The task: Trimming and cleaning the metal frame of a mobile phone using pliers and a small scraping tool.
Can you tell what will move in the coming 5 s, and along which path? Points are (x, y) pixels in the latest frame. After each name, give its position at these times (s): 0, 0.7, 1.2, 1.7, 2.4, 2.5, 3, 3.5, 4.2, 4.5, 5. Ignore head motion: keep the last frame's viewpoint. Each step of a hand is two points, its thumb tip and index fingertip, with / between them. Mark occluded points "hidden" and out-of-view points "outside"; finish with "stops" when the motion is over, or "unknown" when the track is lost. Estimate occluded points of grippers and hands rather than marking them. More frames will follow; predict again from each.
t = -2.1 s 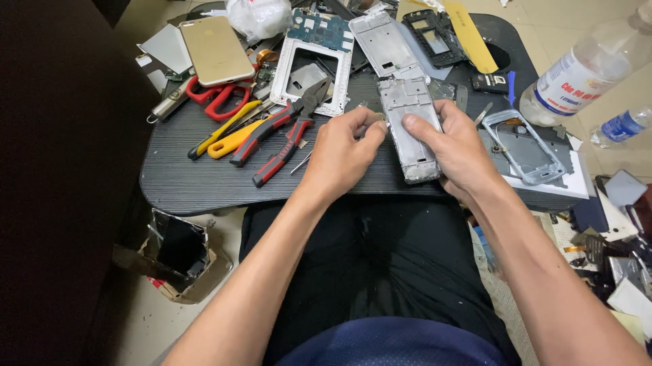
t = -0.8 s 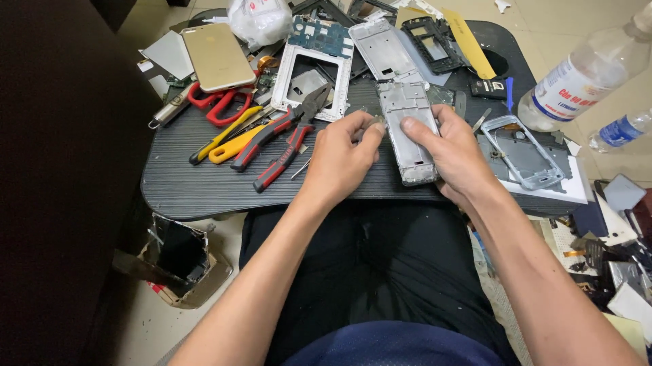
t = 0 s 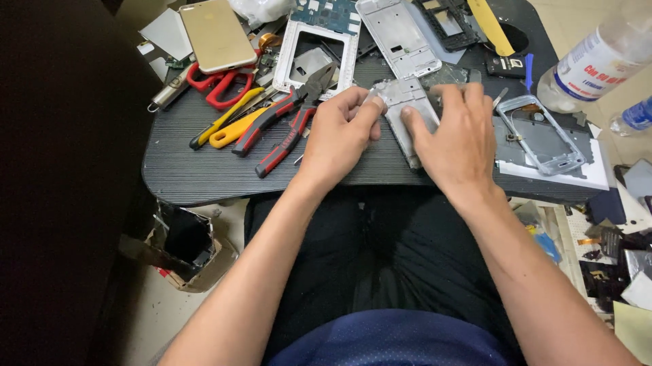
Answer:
silver metal phone frame: (410, 120) (414, 120) (414, 120) (414, 120) (405, 124) (412, 115) (409, 115) (409, 116) (409, 117) (418, 107) (410, 111)
small metal scraping blade: (374, 97) (375, 93) (372, 89) (374, 97) (373, 95) (374, 93) (374, 92) (381, 99) (380, 102) (393, 118) (379, 96)
left hand: (375, 104)/(386, 112) (375, 101)/(385, 110) (372, 99)/(384, 108) (371, 104)/(380, 110) (370, 103)/(381, 101) (370, 102)/(380, 99) (370, 100)/(379, 104) (375, 105)/(383, 113) (375, 107)/(381, 116) (384, 115)/(388, 127) (377, 104)/(385, 111)
right hand: (411, 110)/(435, 95) (356, 207)/(361, 208) (354, 210)/(359, 205) (446, 99)/(435, 92) (398, 124)/(444, 95) (402, 118)/(432, 97) (414, 101)/(408, 96) (415, 102)/(410, 97) (414, 104)/(407, 99) (417, 94)/(414, 94) (414, 99)/(410, 94)

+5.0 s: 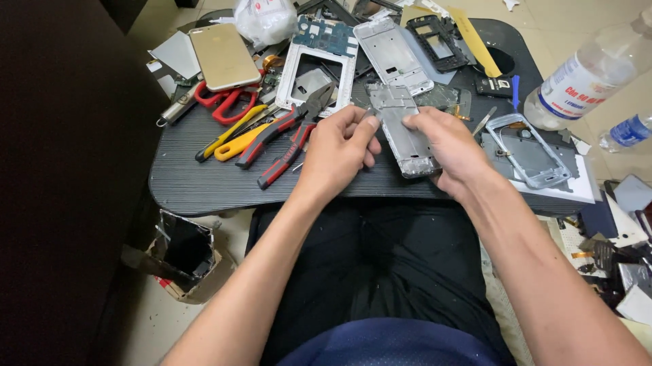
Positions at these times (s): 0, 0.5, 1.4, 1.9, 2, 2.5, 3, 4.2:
left hand: (371, 123)/(379, 130) (370, 129)/(377, 137) (370, 123)/(379, 130) (370, 128)/(376, 135) (370, 129)/(378, 138) (375, 138)/(385, 148) (370, 128)/(380, 137) (368, 129)/(376, 139)

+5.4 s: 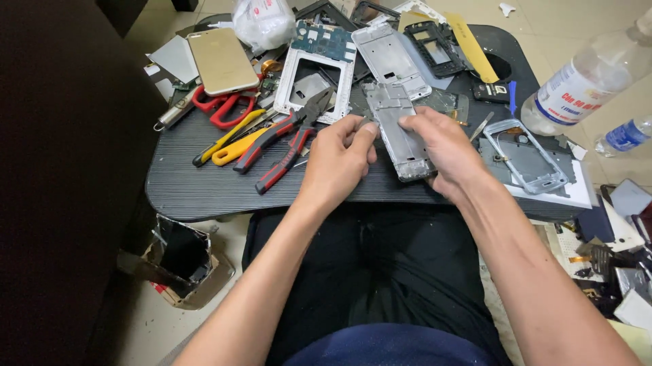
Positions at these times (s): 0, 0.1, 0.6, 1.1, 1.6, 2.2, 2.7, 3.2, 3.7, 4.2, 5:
small metal scraping blade: (371, 122) (370, 121) (372, 123) (370, 122) (376, 126) (369, 125) (371, 129) (369, 126) (373, 127) (377, 142) (369, 125)
left hand: (369, 128)/(379, 138) (367, 128)/(377, 137) (369, 130)/(378, 140) (368, 129)/(375, 137) (372, 136)/(380, 144) (366, 129)/(373, 138) (368, 134)/(375, 142) (365, 133)/(373, 139) (368, 132)/(375, 141) (366, 143)/(375, 150) (363, 131)/(371, 140)
right hand: (403, 118)/(398, 114) (404, 117)/(398, 114) (403, 116)/(399, 112) (404, 119)/(401, 114) (404, 115)/(400, 112) (404, 119)/(403, 113) (407, 123)/(412, 112) (407, 123)/(413, 112) (409, 124)/(415, 113) (407, 125)/(413, 112) (404, 125)/(409, 114)

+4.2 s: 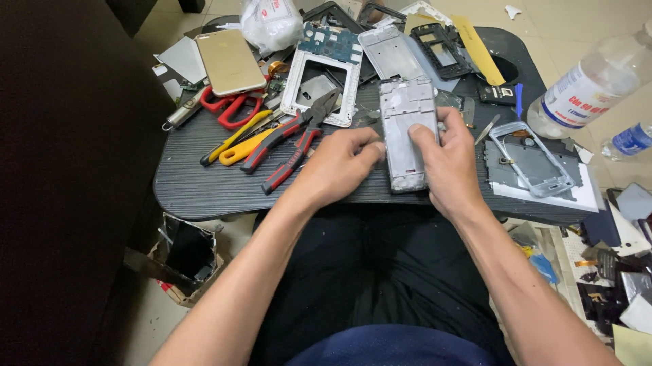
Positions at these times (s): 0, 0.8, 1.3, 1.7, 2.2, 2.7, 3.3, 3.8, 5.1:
small metal scraping blade: (383, 144) (374, 127) stops
left hand: (372, 145)/(381, 152) (369, 133)/(376, 142) (371, 134)/(380, 140) (372, 133)/(380, 140) (372, 133)/(380, 138) (372, 134)/(379, 140) stops
right hand: (413, 127)/(420, 114) (410, 127)/(415, 116) (411, 126)/(414, 117) (411, 125)/(411, 117) (410, 126)/(405, 121) stops

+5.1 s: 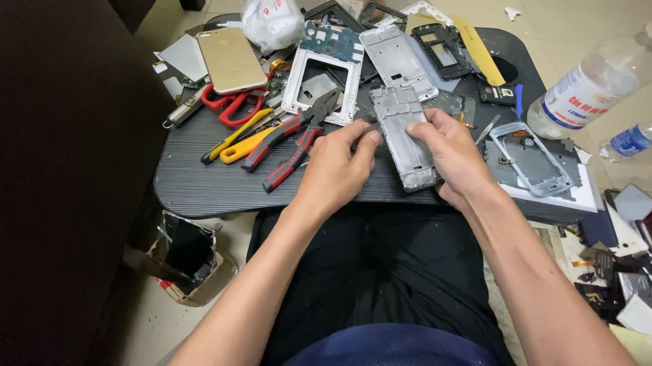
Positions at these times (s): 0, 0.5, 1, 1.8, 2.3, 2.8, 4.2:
small metal scraping blade: (376, 128) (377, 130) (374, 127) (377, 132) (386, 144) (379, 129) (368, 127)
left hand: (371, 136)/(377, 144) (375, 139)/(379, 145) (369, 135)/(375, 145) (375, 137)/(379, 147) (380, 148)/(386, 164) (373, 136)/(379, 148) (365, 132)/(378, 137)

